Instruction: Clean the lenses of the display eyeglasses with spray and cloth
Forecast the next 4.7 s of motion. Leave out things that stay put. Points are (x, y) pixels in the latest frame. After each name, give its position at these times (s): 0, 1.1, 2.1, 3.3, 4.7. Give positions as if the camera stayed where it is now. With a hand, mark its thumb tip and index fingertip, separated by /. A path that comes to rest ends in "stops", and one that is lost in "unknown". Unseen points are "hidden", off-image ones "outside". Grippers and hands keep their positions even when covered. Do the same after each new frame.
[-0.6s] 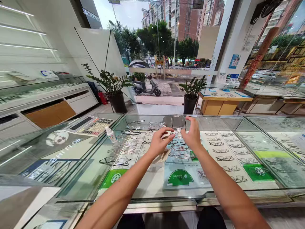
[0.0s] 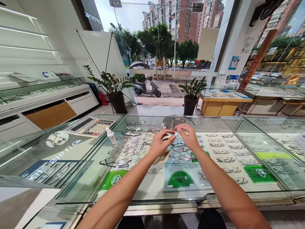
thin-rimmed eyeglasses with dark temples: (175, 128) (174, 129) (185, 125) (179, 125) (171, 136)
small white spray bottle: (112, 135) (112, 135) (110, 136) (161, 132) (162, 137)
beige cleaning cloth: (163, 153) (161, 153) (132, 140) (160, 147) (162, 149)
left hand: (175, 136)/(175, 134) (177, 139)/(168, 131) (116, 125)/(106, 130) (167, 129)/(166, 130) (164, 129)/(163, 138)
right hand: (178, 128)/(175, 130) (172, 132)/(171, 132) (181, 126)/(179, 125) (179, 128)/(176, 131) (169, 138)/(168, 143)

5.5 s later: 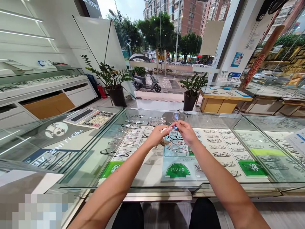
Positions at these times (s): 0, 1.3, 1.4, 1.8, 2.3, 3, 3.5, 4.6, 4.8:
thin-rimmed eyeglasses with dark temples: (177, 121) (179, 122) (179, 121) (179, 121) (183, 120) (180, 120) (177, 120) (185, 104) (181, 99)
small white spray bottle: (164, 131) (105, 130) stops
beige cleaning cloth: (162, 142) (94, 147) (94, 147) (79, 153) (148, 132) (164, 136) (169, 138) (177, 117) (174, 115)
left hand: (171, 129)/(166, 136) (112, 130)/(105, 131) (113, 130)/(104, 130) (102, 121)/(87, 121) (154, 120)/(151, 111) (166, 121)/(166, 124) (174, 126)/(171, 127) (189, 99)/(183, 101) (183, 97)/(181, 100)
right hand: (175, 123)/(172, 126) (177, 122)/(175, 125) (177, 123)/(175, 125) (178, 122)/(175, 125) (181, 120)/(178, 122) (179, 121)/(175, 124) (177, 121)/(174, 125) (186, 86)/(176, 93) (186, 89)/(173, 96)

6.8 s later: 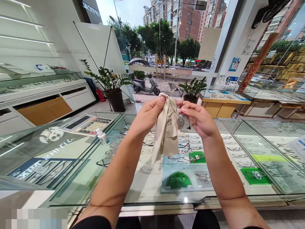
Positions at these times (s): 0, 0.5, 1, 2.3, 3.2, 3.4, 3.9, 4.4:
beige cleaning cloth: (166, 127) (171, 122) (169, 125) (172, 129) (172, 132) (171, 134) (171, 134) (172, 124)
left hand: (167, 97)/(173, 108) (172, 104)/(170, 101) (180, 105)/(175, 107) (181, 107)/(176, 106) (183, 114)/(176, 109) (181, 105)/(176, 108) (182, 113)/(175, 110) (160, 93)/(163, 105)
right hand: (181, 110)/(182, 112) (177, 113)/(178, 115) (175, 116)/(175, 119) (177, 115)/(178, 119) (179, 117)/(179, 121) (178, 118)/(177, 123) (177, 119)/(176, 122) (183, 111)/(184, 116)

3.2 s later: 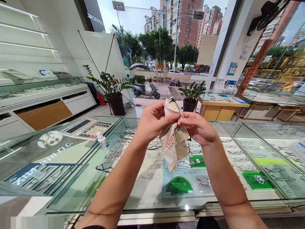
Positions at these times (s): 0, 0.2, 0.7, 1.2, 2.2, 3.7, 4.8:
thin-rimmed eyeglasses with dark temples: (179, 122) (178, 124) (179, 124) (182, 119) (181, 117) (175, 101) (175, 102)
beige cleaning cloth: (173, 135) (171, 137) (171, 137) (172, 127) (160, 117) (147, 111) (149, 111)
left hand: (183, 118)/(176, 112) (181, 109)/(176, 111) (182, 116)/(175, 114) (160, 97)/(163, 109) (181, 124)/(176, 100) (170, 108)/(154, 90) (171, 107)/(155, 92)
right hand: (179, 120)/(179, 124) (178, 121)/(177, 126) (177, 122)/(176, 125) (183, 114)/(184, 119) (186, 117)/(188, 124) (192, 111)/(196, 98) (193, 111)/(199, 100)

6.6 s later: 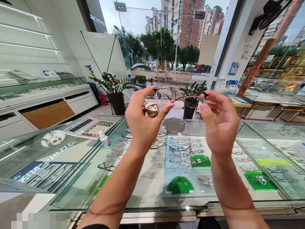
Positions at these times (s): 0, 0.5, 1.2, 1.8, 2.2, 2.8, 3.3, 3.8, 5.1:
thin-rimmed eyeglasses with dark temples: (179, 99) (181, 100) (183, 101) (182, 103) (182, 101) (194, 107) (205, 120) (200, 135) (187, 127)
beige cleaning cloth: (151, 109) (152, 111) (154, 111) (156, 122) (157, 130) (163, 167) (160, 161) (160, 147) (153, 145)
right hand: (204, 107)/(206, 92) (213, 104)/(206, 98) (212, 101)/(209, 101) (211, 100)/(208, 102) (213, 100)/(206, 98) (188, 119)/(187, 115) (207, 123)/(202, 124) (200, 134)/(197, 134) (189, 127)/(189, 126)

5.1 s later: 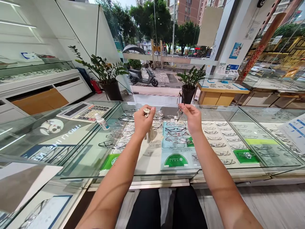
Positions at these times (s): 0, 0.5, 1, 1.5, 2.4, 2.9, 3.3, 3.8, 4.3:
thin-rimmed eyeglasses with dark temples: (181, 106) (175, 112) (167, 119) (154, 134) (149, 134) hidden hidden hidden hidden
beige cleaning cloth: (148, 124) (132, 138) (112, 125) (129, 114) (139, 133) (147, 122) (161, 132) stops
black-framed eyeglasses with tag: hidden hidden hidden hidden (156, 121) (159, 105) (164, 113) (167, 114) (171, 112)
left hand: (154, 107)/(152, 114) (146, 124)/(141, 130) (127, 125)/(120, 129) (135, 118)/(129, 117) (151, 126)/(151, 123) (157, 102)/(152, 105) (165, 112)/(162, 116) (168, 115)/(166, 116) (170, 117)/(169, 115)
right hand: (182, 106)/(182, 106) (178, 108)/(177, 110) (167, 117)/(169, 120) (151, 135)/(151, 136) (151, 141)/(151, 138) (170, 115)/(173, 121) (169, 114)/(170, 116) (169, 114)/(169, 116) (183, 107)/(183, 107)

